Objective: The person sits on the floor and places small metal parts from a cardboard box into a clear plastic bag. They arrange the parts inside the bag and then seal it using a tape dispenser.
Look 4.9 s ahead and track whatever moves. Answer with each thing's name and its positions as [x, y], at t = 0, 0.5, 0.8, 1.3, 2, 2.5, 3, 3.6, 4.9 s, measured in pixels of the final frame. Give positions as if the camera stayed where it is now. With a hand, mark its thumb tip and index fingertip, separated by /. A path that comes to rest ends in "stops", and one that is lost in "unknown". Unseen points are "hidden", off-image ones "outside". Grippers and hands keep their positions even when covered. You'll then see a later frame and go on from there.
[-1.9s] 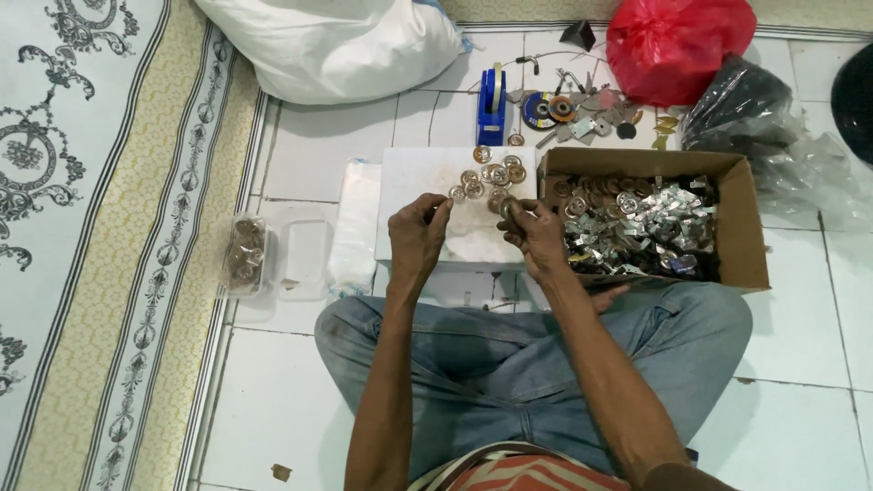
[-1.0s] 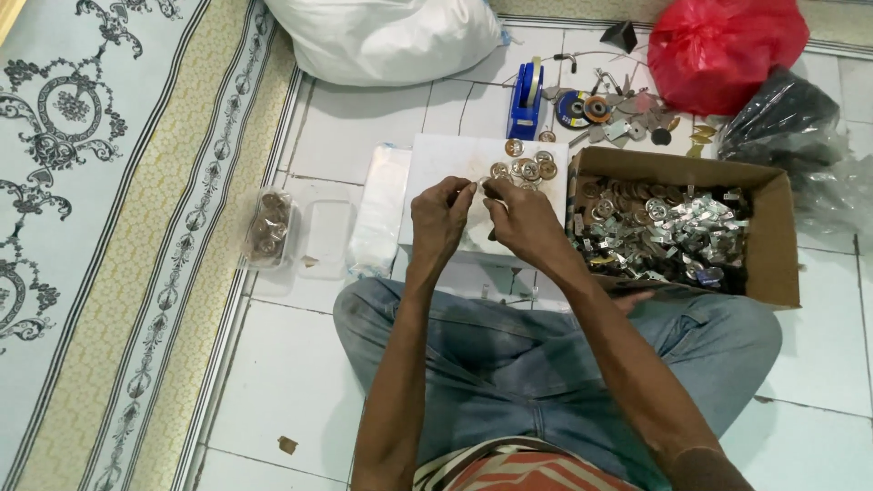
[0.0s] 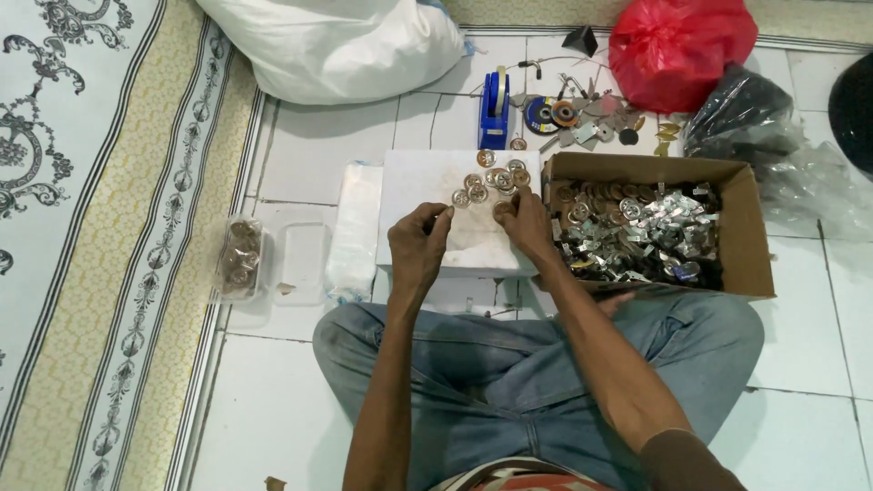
clear plastic bag: [445, 232] [442, 231] [443, 231] [447, 230] [396, 213] [416, 228] [419, 224] [447, 232] [446, 230]
round metal disc: [503, 213] [509, 213] [509, 211] [462, 212] hidden hidden hidden hidden hidden
round metal disc: [521, 177] [521, 177] [521, 177] [521, 177] [521, 177] [521, 177] [509, 185] [500, 198] [504, 205]
left hand: [448, 211]/[452, 215] [445, 208]/[448, 211] [444, 208]/[448, 210] [445, 207]/[449, 209] [389, 167]/[395, 170] [475, 214]/[478, 216] [459, 219]/[459, 222] [443, 212]/[448, 216] [442, 212]/[446, 216]
right hand: [493, 214]/[514, 195] [506, 206]/[513, 205] [515, 210]/[515, 204] [468, 208]/[471, 206] [407, 202]/[405, 198] [519, 190]/[513, 194] [496, 192]/[509, 182] [498, 210]/[496, 193] [503, 207]/[512, 190]

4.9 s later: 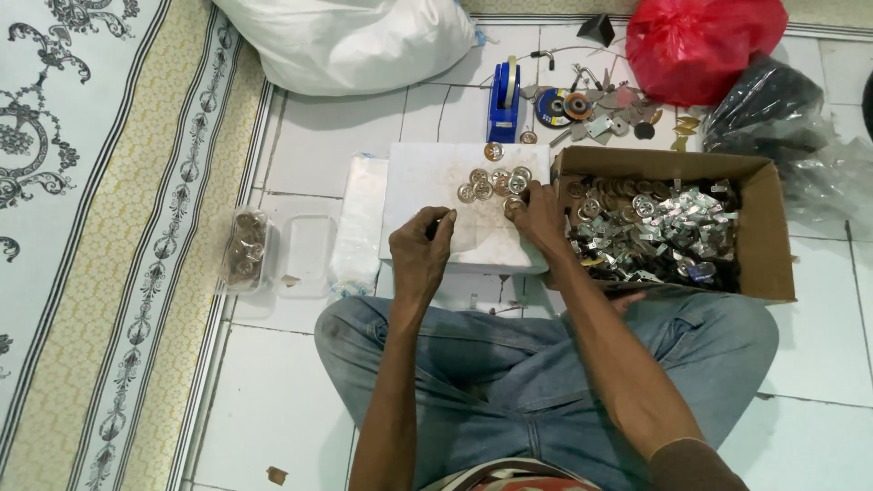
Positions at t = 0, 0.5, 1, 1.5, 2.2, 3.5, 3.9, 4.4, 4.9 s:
clear plastic bag: [454, 235] [450, 234] [459, 234] [463, 235] [456, 233] [437, 231] [446, 229] [433, 214] [464, 216]
round metal disc: [514, 207] [511, 215] [528, 216] [477, 220] hidden hidden hidden hidden hidden
round metal disc: hidden hidden [518, 179] [518, 179] [518, 179] [536, 211] [523, 202] hidden hidden
round metal disc: hidden hidden hidden hidden [513, 186] [524, 219] [504, 211] hidden hidden
left hand: [451, 216]/[455, 219] [447, 214]/[451, 218] [459, 214]/[461, 215] [459, 214]/[462, 217] [449, 213]/[452, 215] [436, 210]/[438, 214] [447, 205]/[451, 209] [421, 184]/[426, 187] [457, 196]/[458, 200]
right hand: [514, 210]/[523, 192] [510, 219]/[517, 200] [526, 211]/[532, 219] [471, 225]/[478, 220] [470, 226]/[468, 207] [525, 212]/[527, 207] [521, 197]/[524, 199] [444, 196]/[440, 191] [526, 161]/[521, 168]

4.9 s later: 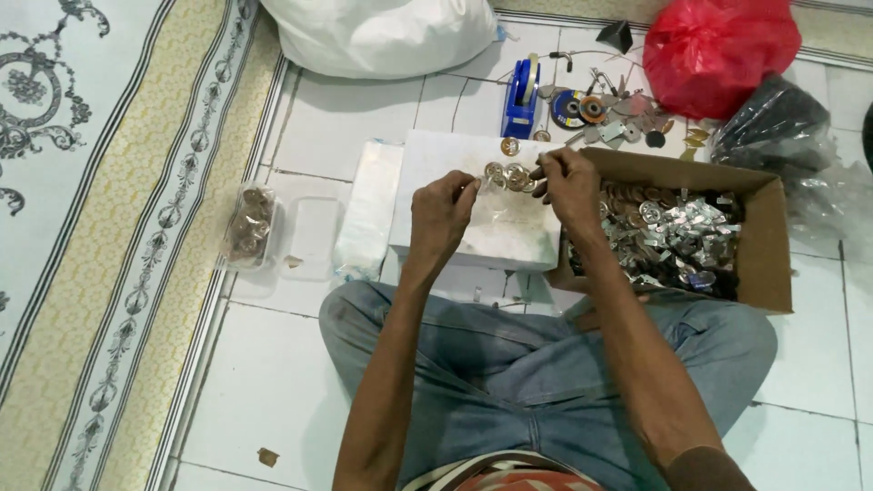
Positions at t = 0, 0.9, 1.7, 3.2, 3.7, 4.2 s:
clear plastic bag: [482, 205] [464, 216] [465, 216] [476, 216] [443, 216] [472, 218]
round metal disc: [518, 179] [513, 186] [524, 194] [481, 204] hidden hidden
left hand: [476, 184]/[477, 188] [466, 197]/[469, 201] [467, 195]/[467, 201] [466, 191]/[474, 190] [435, 175]/[443, 179] [472, 200]/[469, 201]
right hand: [545, 156]/[538, 163] [514, 186]/[522, 186] [521, 197]/[522, 194] [497, 206]/[487, 204] [519, 185]/[518, 178] [510, 204]/[527, 189]

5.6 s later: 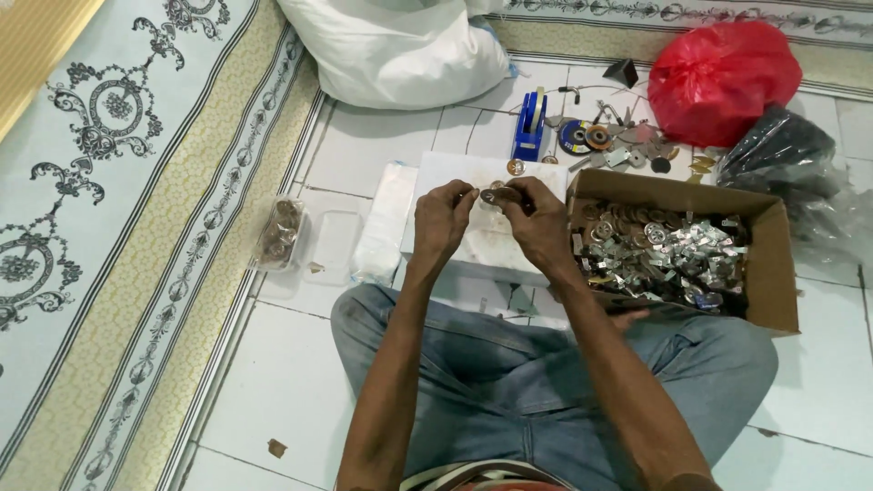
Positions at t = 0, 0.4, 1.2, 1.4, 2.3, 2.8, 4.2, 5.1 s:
clear plastic bag: [479, 217] [482, 218] [464, 210] [465, 211] [458, 199] [465, 197] [468, 190] [466, 189]
round metal disc: [492, 179] [492, 179] [492, 179] [492, 179] [492, 183] [511, 188] hidden hidden
left hand: [474, 193]/[475, 198] [480, 190]/[481, 193] [449, 167]/[447, 170] [450, 174]/[450, 179] [458, 171]/[459, 178] stops
right hand: [501, 200]/[504, 188] [487, 206]/[481, 193] [524, 144]/[518, 139] [513, 187]/[510, 176] [495, 203]/[488, 187] [511, 197]/[517, 200] [508, 216]/[508, 193] [516, 171]/[519, 144]

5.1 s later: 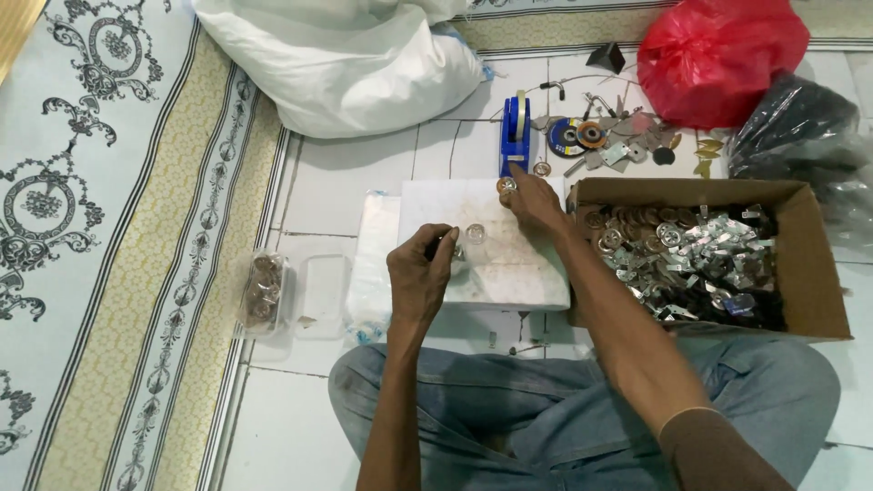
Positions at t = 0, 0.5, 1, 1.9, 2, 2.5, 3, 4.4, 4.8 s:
clear plastic bag: [464, 252] [459, 253] [463, 259] [448, 265] [452, 267] [464, 273] [458, 254] [489, 263] [495, 261]
round copper-colored metal disc: [506, 185] [505, 208] hidden hidden hidden hidden hidden hidden hidden
round metal disc: [475, 233] [475, 233] [488, 233] [508, 233] [507, 242] hidden hidden hidden hidden
left hand: [455, 233]/[458, 239] [453, 229]/[456, 234] [453, 229]/[457, 233] [441, 242]/[446, 246] [444, 242]/[449, 247] [452, 252]/[457, 254] [413, 255]/[470, 253] [489, 304]/[486, 308] [490, 307]/[494, 312]
right hand: [512, 199]/[511, 168] [504, 211]/[514, 208] [475, 243]/[477, 226] [510, 235]/[512, 235] [507, 246]/[512, 242] [476, 279]/[469, 211] [468, 230]/[465, 225] [498, 225]/[501, 218] [504, 210]/[503, 203]

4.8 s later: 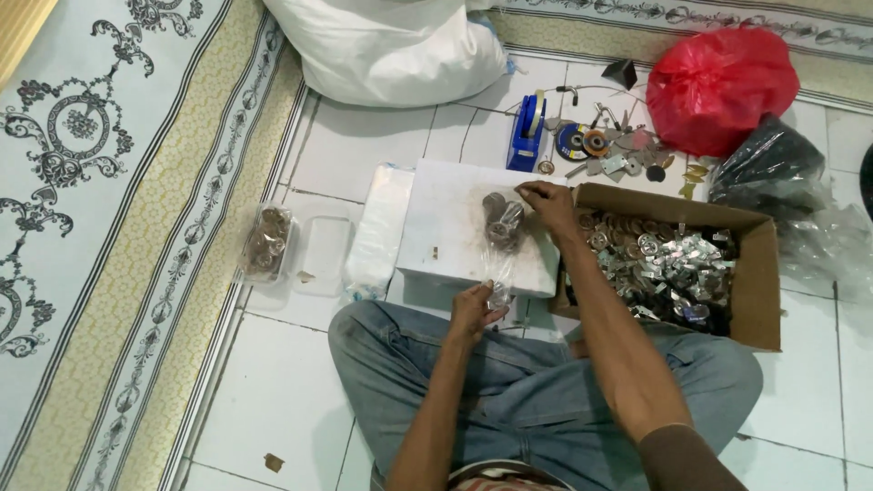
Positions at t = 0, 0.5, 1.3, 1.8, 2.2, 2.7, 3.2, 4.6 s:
left hand: [491, 280]/[493, 287] [486, 268]/[487, 282] [489, 278]/[491, 285] [491, 276]/[489, 286] [488, 278]/[490, 286] [484, 271]/[487, 285] [514, 250]/[513, 224] [497, 246]/[496, 218]
right hand: [519, 192]/[518, 185] [493, 254]/[490, 231] [502, 232]/[513, 204] [499, 235]/[503, 208] [503, 255]/[505, 228] [511, 275]/[522, 278] [519, 286]/[519, 293] [515, 237]/[518, 211]

